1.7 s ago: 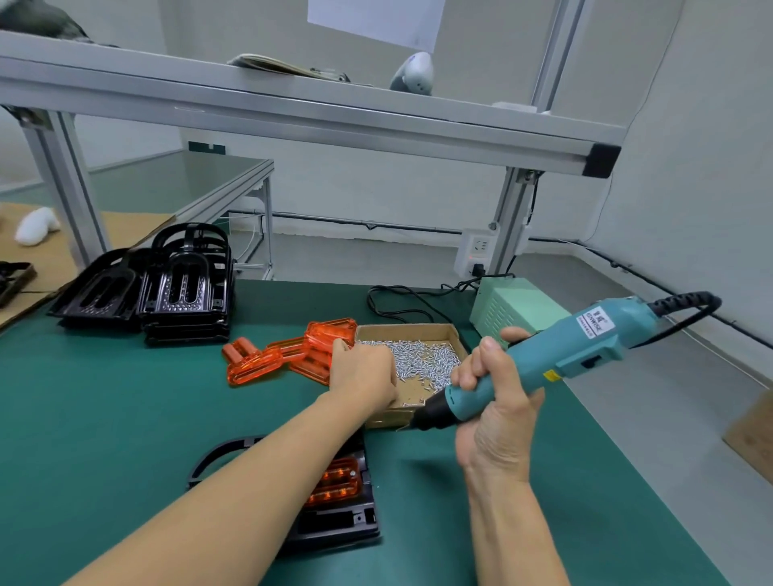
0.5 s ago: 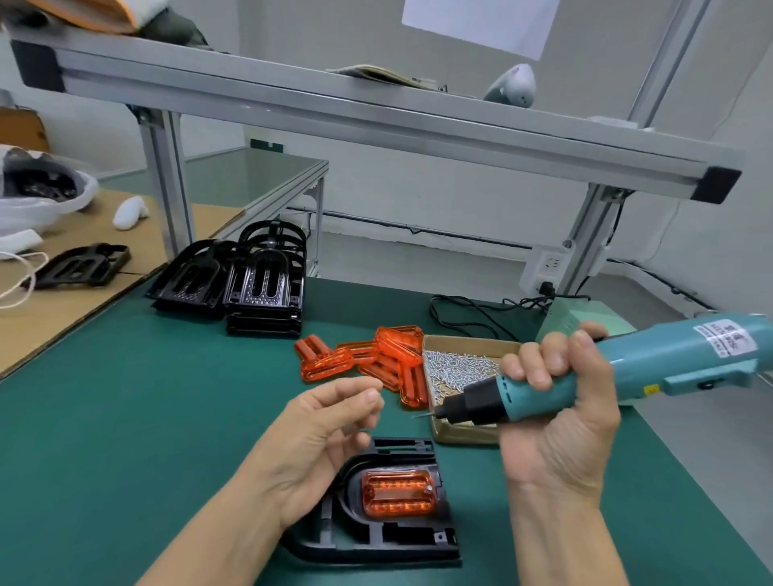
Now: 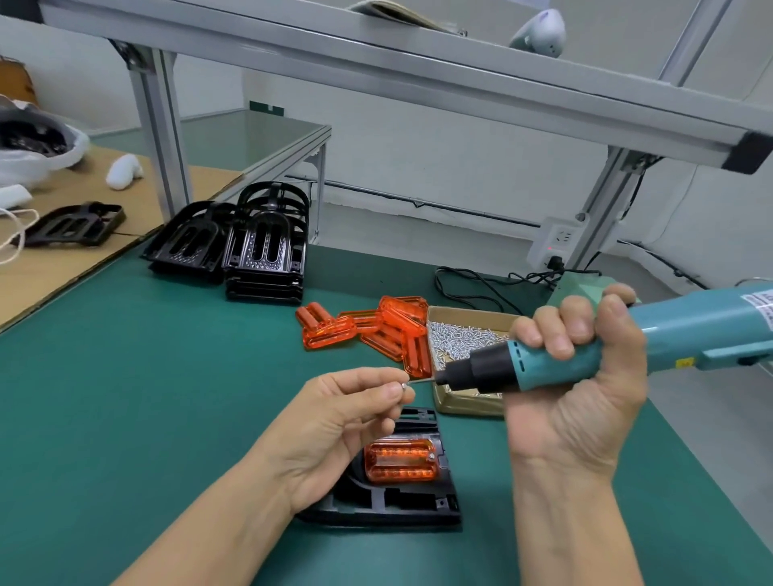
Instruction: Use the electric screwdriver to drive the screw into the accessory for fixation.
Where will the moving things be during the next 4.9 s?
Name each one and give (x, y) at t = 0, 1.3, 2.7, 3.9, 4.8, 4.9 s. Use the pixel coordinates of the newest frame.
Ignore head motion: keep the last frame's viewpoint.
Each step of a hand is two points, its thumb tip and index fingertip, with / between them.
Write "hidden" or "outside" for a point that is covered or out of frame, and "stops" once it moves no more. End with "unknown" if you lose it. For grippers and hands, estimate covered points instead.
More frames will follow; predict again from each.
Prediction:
teal electric screwdriver: (640, 340) (626, 341) (628, 334) (434, 298) (566, 305) (570, 302)
small silver screw: (405, 385) (405, 396) (400, 394) (358, 464) (399, 425) (398, 422)
left hand: (403, 401)/(412, 383) (407, 409)/(412, 391) (370, 372)/(374, 347) (359, 457)/(371, 397) (406, 436)/(407, 419) (402, 429)/(406, 423)
right hand: (592, 297)/(614, 294) (559, 313)/(578, 293) (560, 300)/(585, 293) (372, 321)/(383, 307) (486, 293)/(510, 284) (489, 292)/(512, 281)

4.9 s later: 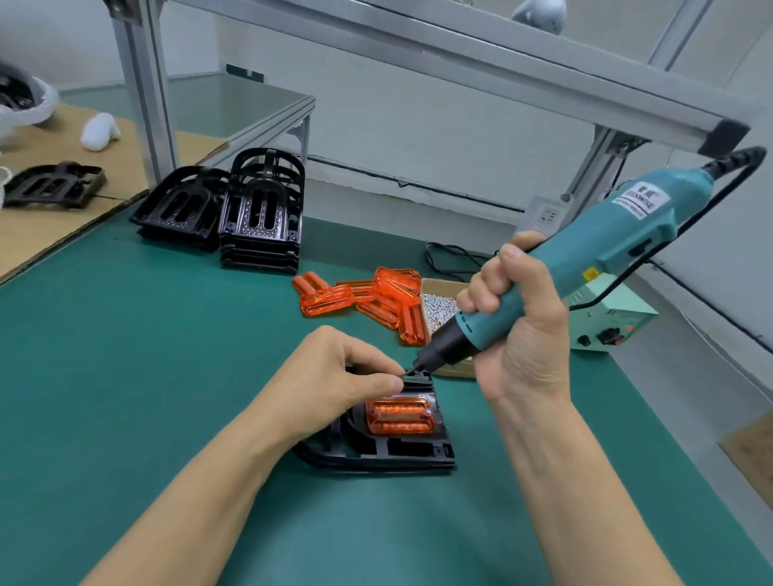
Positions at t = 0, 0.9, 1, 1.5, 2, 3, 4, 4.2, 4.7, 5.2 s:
teal electric screwdriver: (568, 262) (611, 250) (609, 251) (607, 252) (551, 260) (424, 255) (340, 259) (379, 260) (570, 258) (687, 280)
small silver screw: (402, 376) (387, 328) (386, 329) (387, 327) (383, 375) (368, 405) hidden hidden hidden (471, 361)
left hand: (406, 382)/(410, 377) (384, 337)/(395, 326) (384, 336)/(394, 325) (383, 337)/(393, 327) (355, 323)/(360, 303) (356, 380)/(363, 353) (356, 385)/(348, 373) (361, 386)/(363, 381) (383, 380)/(402, 360) (479, 367)/(487, 355)
right hand: (494, 254)/(516, 244) (556, 216)/(576, 212) (554, 216)/(577, 213) (548, 223)/(568, 210) (488, 251)/(504, 239) (368, 277)/(377, 263) (294, 310)/(301, 290) (328, 300)/(335, 284) (496, 257)/(516, 250) (619, 253)/(639, 254)

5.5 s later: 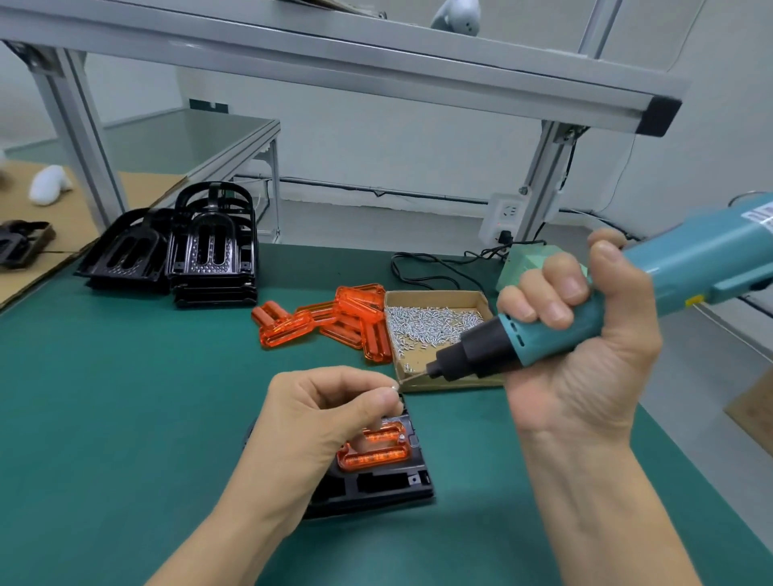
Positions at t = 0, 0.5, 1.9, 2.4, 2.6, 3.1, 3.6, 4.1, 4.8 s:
teal electric screwdriver: (646, 284) (594, 277) (312, 319) (60, 404) (47, 410) hidden hidden hidden (619, 426)
small silver screw: (397, 387) (390, 386) (359, 423) (348, 439) (347, 440) (344, 444) stops
left hand: (398, 404)/(405, 394) (381, 414)/(391, 394) (298, 407)/(297, 364) (306, 435)/(311, 388) (305, 433)/(311, 386) (306, 435)/(311, 388) (307, 434)/(312, 390) (307, 438)/(310, 390) (304, 439)/(305, 386)
right hand: (585, 249)/(603, 248) (552, 242)/(569, 235) (394, 278)/(406, 259) (325, 309)/(330, 293) (321, 312)/(326, 293) (294, 325)/(299, 301) (303, 331)/(320, 306) (326, 321)/(347, 286) (591, 378)/(606, 410)

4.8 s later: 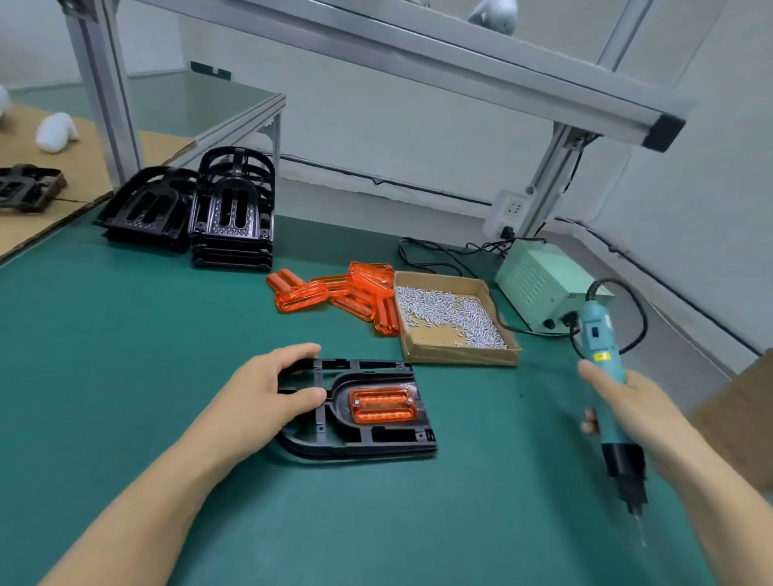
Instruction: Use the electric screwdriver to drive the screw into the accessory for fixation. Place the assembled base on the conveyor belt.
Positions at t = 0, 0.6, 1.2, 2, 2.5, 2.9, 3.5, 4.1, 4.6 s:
teal electric screwdriver: (610, 393) (568, 410) (547, 379) stops
black base with orange reflector: (358, 411) (358, 411) (358, 411) (316, 372) (136, 330) outside outside outside outside
left hand: (323, 392)/(325, 346) (323, 393)/(326, 350) (333, 464)/(304, 332) (257, 384)/(228, 321) (105, 329)/outside outside unknown
right hand: (581, 361)/(591, 391) (532, 380)/(575, 402) (444, 368)/(447, 310) (339, 341)/(336, 323) (148, 300)/(156, 280) outside outside outside outside

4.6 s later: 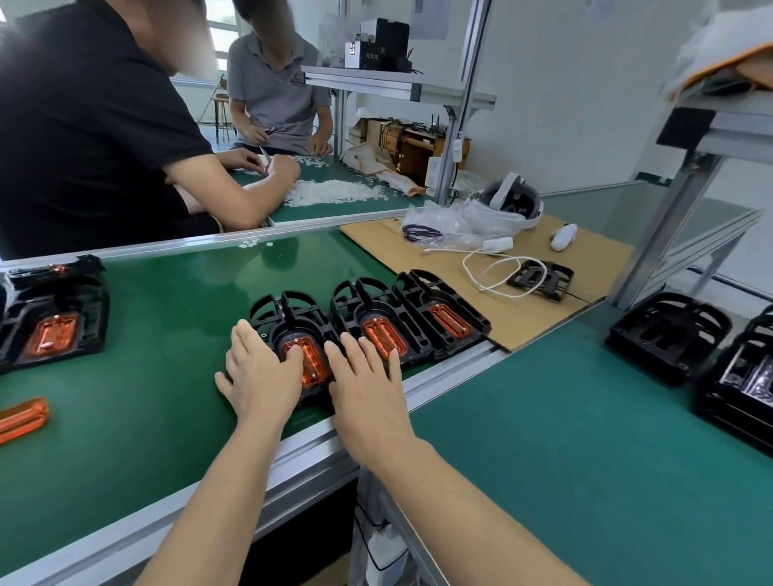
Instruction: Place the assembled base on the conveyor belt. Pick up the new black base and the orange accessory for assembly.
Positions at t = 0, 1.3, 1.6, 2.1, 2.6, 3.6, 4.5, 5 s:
stack of black plastic bases: (745, 387) (745, 387) (745, 387) outside (760, 398) outside outside outside
left hand: (290, 344)/(234, 320) (686, 438)/(662, 397) (721, 382)/(721, 393) (766, 356)/(741, 364) (723, 375)/(717, 364) (711, 413)/(699, 387) outside outside
right hand: (337, 377)/(328, 332) (721, 467)/(750, 428) outside outside outside outside outside outside

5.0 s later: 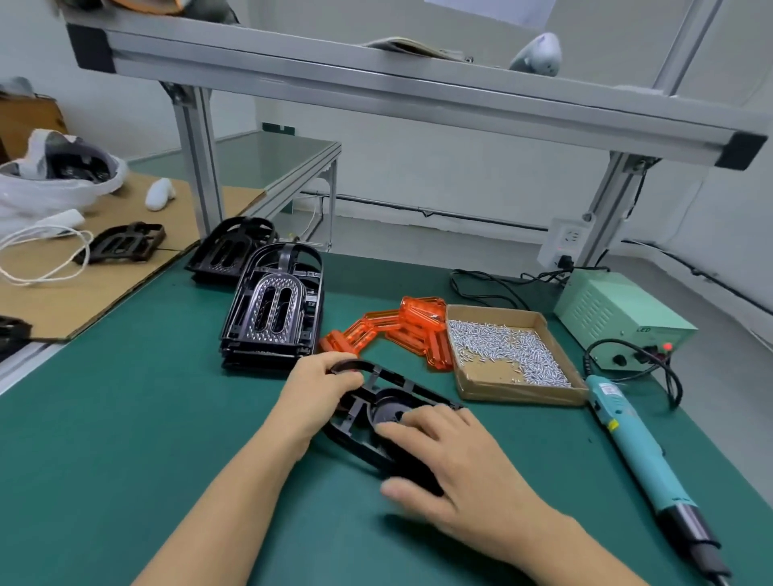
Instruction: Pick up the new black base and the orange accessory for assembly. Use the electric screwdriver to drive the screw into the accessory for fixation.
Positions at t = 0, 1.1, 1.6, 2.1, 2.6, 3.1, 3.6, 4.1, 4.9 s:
teal electric screwdriver: (644, 459) (644, 459) (644, 459) (644, 459) (644, 459) (644, 459) (644, 459) (646, 446) (744, 420)
black plastic base: (389, 420) (400, 447) stops
orange plastic reflector: (337, 346) (363, 335) (420, 374) (426, 398) (431, 393) (421, 435) (424, 441) stops
left hand: (361, 380)/(374, 372) (351, 346)/(362, 337) (398, 377)/(406, 344) (407, 377)/(409, 351) (420, 379)/(440, 370) (384, 384)/(412, 377) (407, 389)/(410, 371) (421, 383)/(422, 362) (483, 359)/(494, 362)
right hand: (379, 476)/(375, 430) (416, 373)/(412, 363) (434, 395)/(432, 388) (439, 400)/(432, 383) (455, 383)/(455, 381) (445, 419)/(450, 434) (441, 418)/(452, 428) (593, 404)/(612, 372) (672, 444)/(670, 409)

